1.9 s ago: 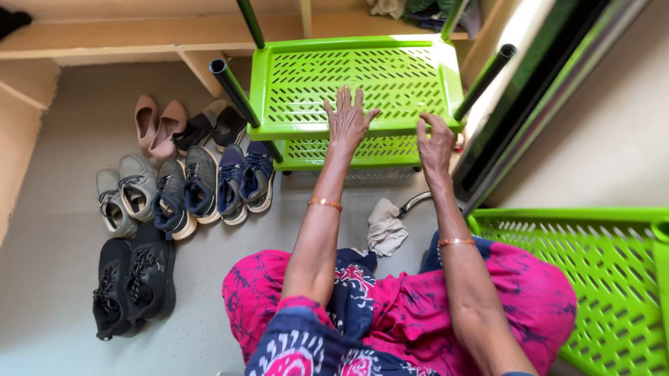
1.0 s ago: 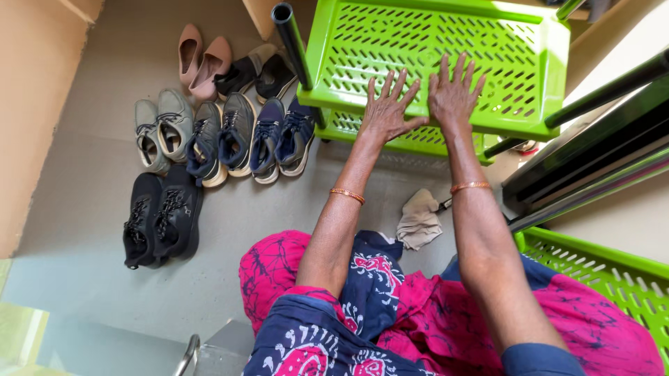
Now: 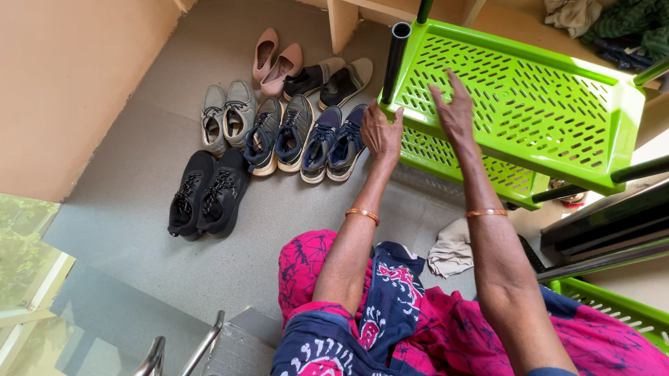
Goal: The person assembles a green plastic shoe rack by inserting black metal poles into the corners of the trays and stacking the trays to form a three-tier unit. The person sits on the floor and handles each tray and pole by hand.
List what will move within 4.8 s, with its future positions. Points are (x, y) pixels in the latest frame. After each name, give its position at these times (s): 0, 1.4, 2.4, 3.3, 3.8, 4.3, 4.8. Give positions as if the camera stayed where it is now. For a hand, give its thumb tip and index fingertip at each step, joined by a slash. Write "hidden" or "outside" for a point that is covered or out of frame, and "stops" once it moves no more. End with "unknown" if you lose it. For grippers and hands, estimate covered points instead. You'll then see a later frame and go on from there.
black metal pole: (394, 64) (394, 64) (391, 55) (390, 50) (393, 49) (394, 53) (393, 54)
left hand: (402, 110)/(381, 103) (386, 103)/(380, 75) (409, 52)/(398, 70) (375, 84)/(383, 103) (374, 81)/(384, 107) (375, 85)/(387, 99) (385, 101)/(384, 104)
right hand: (433, 90)/(452, 71) (374, 96)/(386, 81) (382, 131)/(397, 90) (376, 56)/(391, 72) (378, 63)/(395, 74) (373, 66)/(383, 79) (376, 77)/(390, 86)

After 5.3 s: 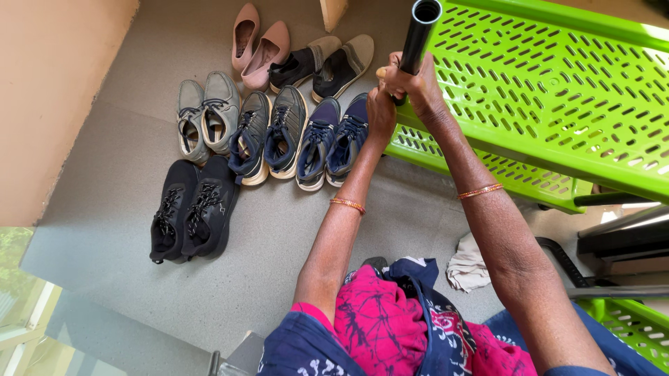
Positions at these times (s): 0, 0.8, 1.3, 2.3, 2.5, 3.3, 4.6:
black metal pole: (413, 52) (413, 58) (412, 56) (414, 54) (414, 52) (414, 53) (416, 69)
left hand: (391, 87)/(392, 91) (381, 75)/(391, 107) (380, 75)/(392, 106) (396, 94)/(394, 102) (394, 88)/(394, 98) (389, 74)/(400, 97) (504, 158)/(488, 140)
right hand: (384, 70)/(402, 83) (392, 43)/(404, 61) (391, 47)/(403, 62) (385, 79)/(403, 88) (382, 77)/(399, 86) (389, 58)/(401, 74) (602, 151)/(608, 148)

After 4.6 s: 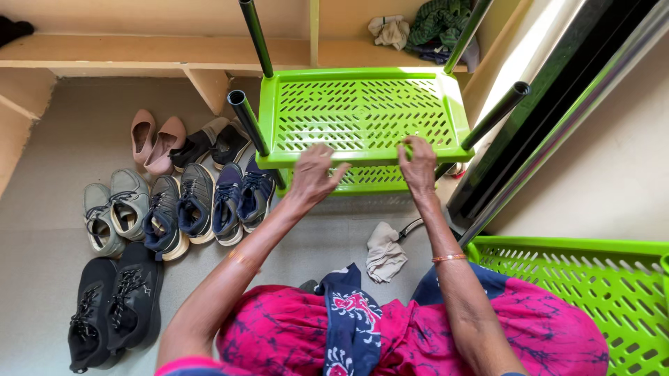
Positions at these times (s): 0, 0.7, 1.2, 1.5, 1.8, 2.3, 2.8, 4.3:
black metal pole: (467, 34) (467, 34) (467, 34) (467, 34) (456, 30) (450, 20) (451, 22) (443, 30)
left hand: (341, 168)/(329, 159) (345, 154)/(352, 132) (377, 167)/(360, 139) (423, 118)/(408, 100) (440, 107)/(420, 83) (446, 108)/(431, 80) (447, 109)/(432, 80) (444, 112)/(425, 84)
right hand: (402, 146)/(405, 143) (397, 161)/(382, 135) (389, 170)/(383, 143) (440, 98)/(442, 88) (452, 46)/(465, 47) (440, 29)/(445, 39) (442, 31)/(447, 41) (443, 27)/(446, 36)

